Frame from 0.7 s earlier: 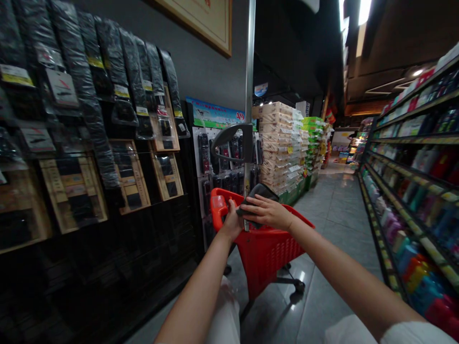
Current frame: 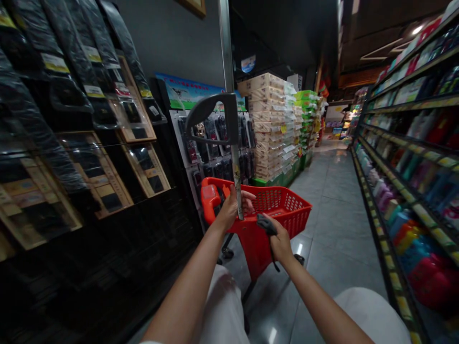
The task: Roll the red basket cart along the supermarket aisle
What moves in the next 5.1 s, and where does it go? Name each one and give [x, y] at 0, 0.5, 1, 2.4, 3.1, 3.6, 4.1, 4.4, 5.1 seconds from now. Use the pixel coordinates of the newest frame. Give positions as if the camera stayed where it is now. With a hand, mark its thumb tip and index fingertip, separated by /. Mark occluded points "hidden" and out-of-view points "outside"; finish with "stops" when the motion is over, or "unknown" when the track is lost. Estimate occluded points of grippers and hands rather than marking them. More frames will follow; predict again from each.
red basket cart with flag pole: [258, 220] [263, 212] [261, 210] [263, 203] [266, 205] [266, 204] [268, 206] stops
dark gray cleaning sponge: [267, 226] [261, 226] [262, 227] [254, 231] [259, 248] [263, 257] [265, 242] [269, 254] [265, 231]
left hand: [233, 185]/[253, 198] [239, 184]/[253, 201] [240, 183]/[250, 202] [243, 173]/[253, 191] [245, 172]/[254, 190] [245, 172]/[253, 190] [245, 173]/[254, 193] stops
right hand: [272, 236]/[261, 216] [267, 234]/[252, 216] [264, 237]/[255, 220] [250, 250]/[253, 224] [255, 262]/[261, 239] [258, 263]/[263, 250] [260, 248]/[267, 235] [265, 260]/[270, 243] [267, 242]/[267, 223]

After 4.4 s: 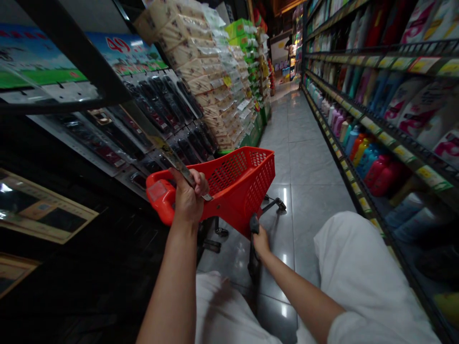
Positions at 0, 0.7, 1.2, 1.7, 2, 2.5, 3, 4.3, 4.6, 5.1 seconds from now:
red basket cart with flag pole: [226, 189] [225, 189] [225, 189] [223, 190] [221, 192] [220, 187] [223, 184] [234, 178] stops
dark gray cleaning sponge: [254, 226] [238, 211] [235, 204] [239, 189] [232, 200] [240, 211] [243, 213] [261, 213] [260, 215] [259, 220]
left hand: [168, 163]/[197, 184] [168, 164]/[197, 185] [169, 167]/[198, 187] [169, 167]/[198, 187] [168, 166]/[198, 186] [171, 162]/[199, 181] [171, 160]/[199, 179] [179, 156]/[207, 179] [180, 155]/[207, 177] [181, 154]/[208, 175]
right hand: [252, 233]/[251, 215] [244, 220]/[237, 202] [245, 212]/[229, 195] [247, 202]/[233, 183] [237, 208]/[216, 193] [242, 224]/[231, 203] [249, 224]/[237, 208] [257, 216]/[258, 207] unknown

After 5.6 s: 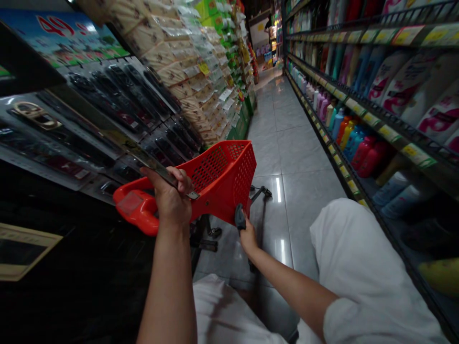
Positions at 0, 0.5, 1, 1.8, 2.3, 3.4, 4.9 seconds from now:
red basket cart with flag pole: [208, 186] [207, 186] [207, 185] [202, 188] [191, 189] [206, 180] [218, 178]
dark gray cleaning sponge: [240, 218] [241, 218] [243, 206] [220, 213] [221, 203] [260, 169] [259, 171]
left hand: [138, 163]/[180, 182] [138, 163]/[180, 182] [135, 166]/[178, 186] [138, 165]/[180, 183] [179, 175]/[190, 175] [240, 133]/[245, 140] [217, 157]/[215, 166]
right hand: [237, 227]/[236, 209] [239, 229]/[238, 209] [240, 214]/[242, 197] [220, 230]/[214, 205] [222, 222]/[216, 196] [254, 175]/[252, 163] [261, 182]/[256, 159]

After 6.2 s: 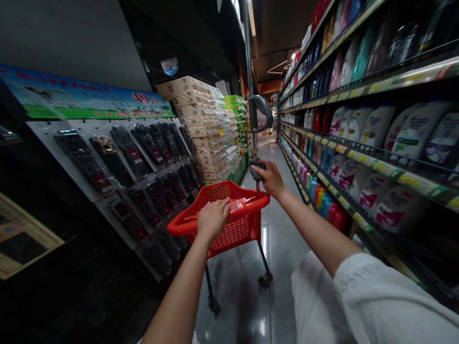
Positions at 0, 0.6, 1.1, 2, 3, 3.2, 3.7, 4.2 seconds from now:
dark gray cleaning sponge: [257, 169] [283, 105] [260, 114] [261, 202] [262, 198] [261, 198] [260, 210] [252, 213]
right hand: [259, 174]/[252, 167] [280, 117]/[276, 95] [261, 126]/[247, 116] [264, 205]/[255, 195] [262, 202]/[255, 192] [261, 203]/[255, 191] [256, 214]/[251, 201] [254, 218]/[251, 200]

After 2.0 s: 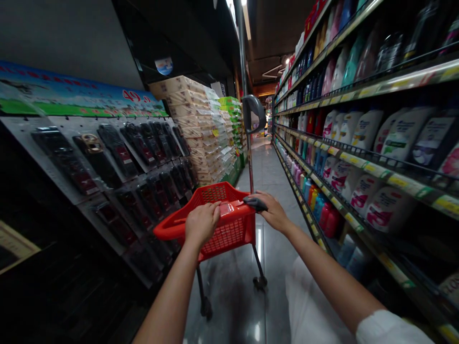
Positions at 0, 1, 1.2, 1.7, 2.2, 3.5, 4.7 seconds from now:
dark gray cleaning sponge: [255, 204] [256, 200] [256, 200] [254, 212] [246, 215] [229, 212] [229, 220]
left hand: [219, 208]/[220, 203] [219, 206]/[219, 200] [218, 206]/[218, 201] [221, 205]/[220, 201] [225, 204]/[221, 201] [214, 220]/[205, 207] [209, 204]/[209, 209]
right hand: [259, 207]/[249, 197] [256, 204]/[250, 194] [256, 205]/[250, 193] [250, 216]/[245, 203] [248, 220]/[245, 202] [232, 221]/[215, 210] [226, 230]/[220, 212]

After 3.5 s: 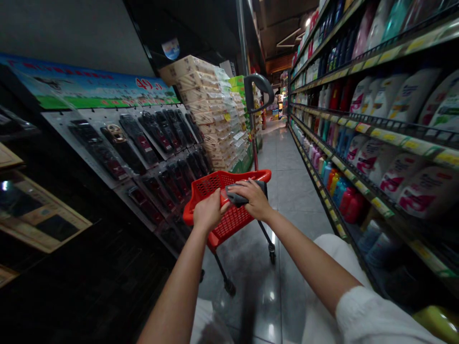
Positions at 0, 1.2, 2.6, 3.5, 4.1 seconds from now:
red basket cart with flag pole: [224, 205] [227, 201] [233, 197] [228, 196] [229, 197]
dark gray cleaning sponge: [244, 194] [244, 201] [269, 192] [256, 199] [260, 214]
left hand: [229, 201]/[220, 190] [224, 186]/[224, 191] [253, 190]/[248, 180] [246, 193]/[244, 183] [245, 196]/[244, 186]
right hand: [247, 202]/[229, 192] [241, 211]/[235, 194] [269, 187]/[266, 184] [252, 202]/[258, 191] [255, 216]/[260, 208]

